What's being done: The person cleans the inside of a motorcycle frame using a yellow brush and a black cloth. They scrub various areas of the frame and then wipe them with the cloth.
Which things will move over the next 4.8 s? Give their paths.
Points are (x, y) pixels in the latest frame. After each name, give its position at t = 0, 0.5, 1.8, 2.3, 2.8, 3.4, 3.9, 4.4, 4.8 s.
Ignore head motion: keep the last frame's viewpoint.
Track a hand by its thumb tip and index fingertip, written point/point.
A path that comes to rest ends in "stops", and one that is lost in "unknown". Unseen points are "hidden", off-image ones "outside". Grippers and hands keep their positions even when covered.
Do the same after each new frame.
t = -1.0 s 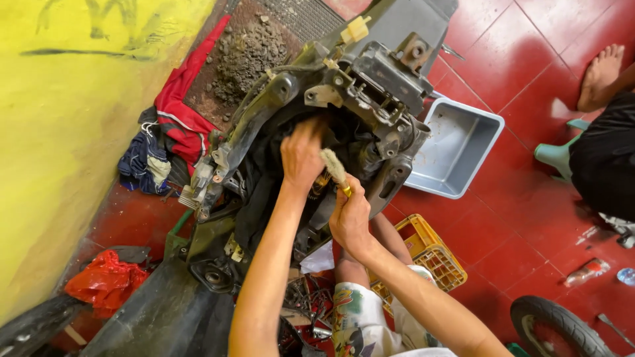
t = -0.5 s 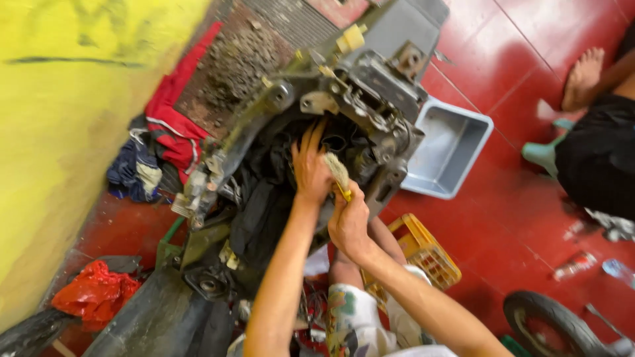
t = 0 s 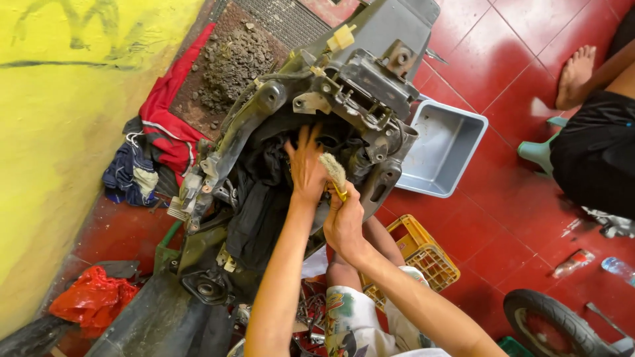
yellow-handled brush: (336, 179) (339, 181) (340, 178) (346, 181) (342, 174) (318, 189) (329, 185) (330, 177) (326, 184)
black cloth: (266, 183) (266, 181) (267, 189) (267, 189) (264, 186) (259, 198) (263, 191) (253, 186) (251, 187)
left hand: (324, 155)/(326, 144) (340, 163)/(326, 136) (320, 142)/(311, 130) (332, 135)/(309, 132) (321, 148)/(328, 137) (313, 180)/(305, 166) (324, 150)/(317, 137) (318, 154)/(307, 145) (310, 162)/(307, 138)
right hand: (334, 193)/(335, 183) (334, 196)/(334, 185) (337, 195)/(338, 182) (341, 200)/(343, 187) (341, 194)/(339, 181) (328, 206)/(327, 195) (335, 204)/(334, 191) (337, 200)/(336, 187) (331, 205)/(332, 195)

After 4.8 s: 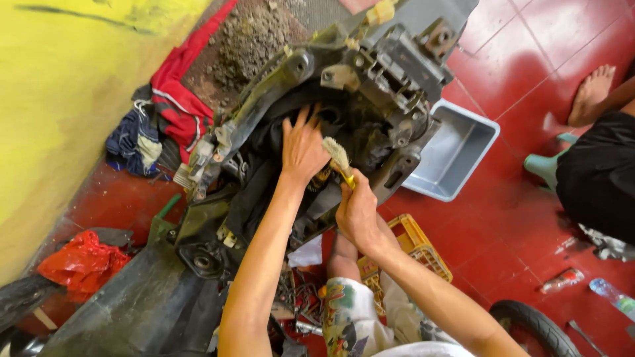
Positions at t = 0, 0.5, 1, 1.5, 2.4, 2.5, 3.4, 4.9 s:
yellow-handled brush: (342, 165) (345, 168) (344, 176) (348, 174) (350, 177) (357, 173) (365, 179) (374, 175)
black cloth: (264, 162) (262, 167) (271, 168) (274, 165) (279, 164) (274, 164) (283, 167) (285, 172)
left hand: (327, 143)/(327, 118) (327, 146)/(329, 129) (332, 147)/(332, 128) (336, 152)/(338, 131) (334, 147)/(338, 132) (337, 142)/(337, 125) (355, 146)/(357, 125) (339, 168)/(347, 149)
right hand: (345, 187)/(348, 176) (345, 189)/(347, 176) (349, 194)/(350, 183) (349, 191)/(351, 179) (352, 197)/(355, 186) (353, 191)/(355, 179) (354, 189)/(361, 176) (363, 189)/(365, 176)

